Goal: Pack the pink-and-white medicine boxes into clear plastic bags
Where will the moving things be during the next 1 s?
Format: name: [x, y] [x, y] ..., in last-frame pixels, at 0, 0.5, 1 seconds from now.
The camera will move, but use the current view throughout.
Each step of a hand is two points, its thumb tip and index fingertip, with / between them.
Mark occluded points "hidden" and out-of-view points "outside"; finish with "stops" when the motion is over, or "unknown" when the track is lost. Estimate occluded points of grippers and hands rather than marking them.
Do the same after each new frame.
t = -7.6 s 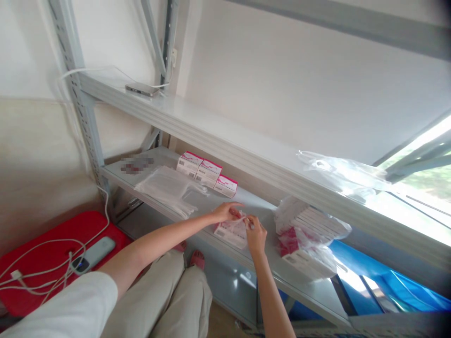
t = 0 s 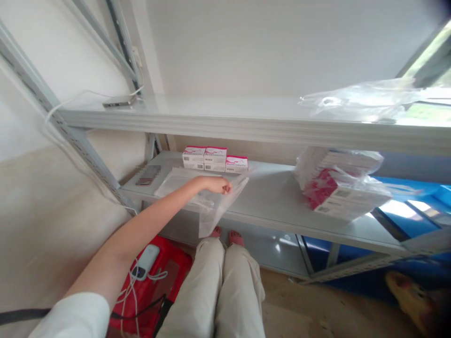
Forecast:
clear plastic bag with handles: [218, 204] [221, 203] [234, 186]
left hand: [222, 191]/[225, 195] [222, 191]/[225, 195] [232, 179]/[236, 186]

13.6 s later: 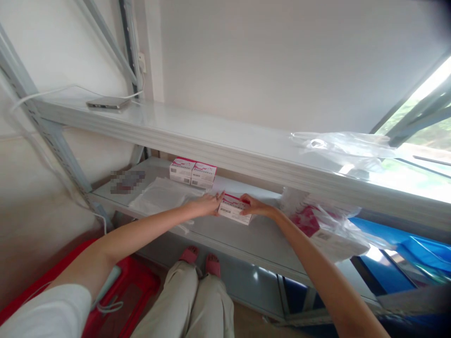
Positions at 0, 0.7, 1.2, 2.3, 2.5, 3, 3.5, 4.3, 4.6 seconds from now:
left hand: [219, 213]/[225, 197] [217, 219]/[219, 224] [205, 198]/[208, 205] [216, 222]/[220, 207] [224, 223]/[226, 210] [222, 219]/[213, 211] [221, 200]/[215, 182] [241, 184]/[240, 188] [244, 186]/[244, 187]
right hand: [241, 214]/[240, 203] [233, 215]/[230, 197] unknown

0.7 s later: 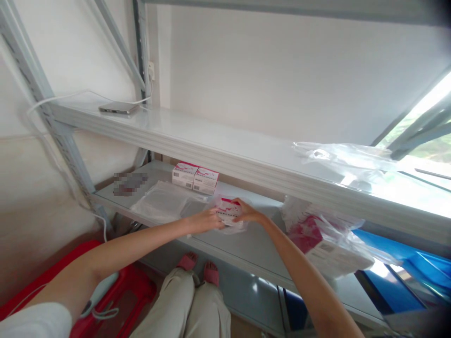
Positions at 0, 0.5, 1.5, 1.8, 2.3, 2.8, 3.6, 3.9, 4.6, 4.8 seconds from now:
pink-and-white medicine box: [229, 212] [229, 213] [230, 215] [229, 216] [229, 218] [231, 220] stops
left hand: [219, 225]/[220, 231] [207, 204]/[210, 211] [217, 229]/[221, 213] [225, 230]/[227, 216] [222, 226]/[214, 217] [223, 206]/[217, 188] [243, 191]/[242, 195] [246, 193]/[246, 194] [240, 197]/[240, 195] [243, 212]/[244, 199]

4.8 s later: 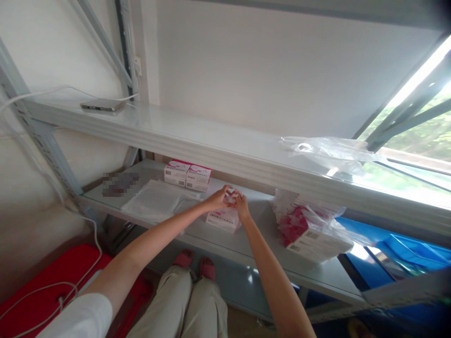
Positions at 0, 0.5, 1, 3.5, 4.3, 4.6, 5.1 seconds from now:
clear plastic bag with handles: [223, 212] [222, 211] [223, 212] [327, 229] stops
pink-and-white medicine box: [223, 217] [221, 216] [222, 216] [326, 232] [325, 229] stops
left hand: [234, 206]/[235, 193] [226, 194]/[226, 198] [217, 196]/[220, 199] [317, 229]/[309, 225] [315, 230]/[311, 225] [317, 227]/[311, 226] [316, 233]/[311, 219]
right hand: [235, 190]/[231, 198] [232, 199]/[228, 200] [237, 199]/[238, 201] [349, 239]/[347, 235] [344, 239]/[338, 234] [347, 240]/[339, 232] [352, 241]/[346, 232]

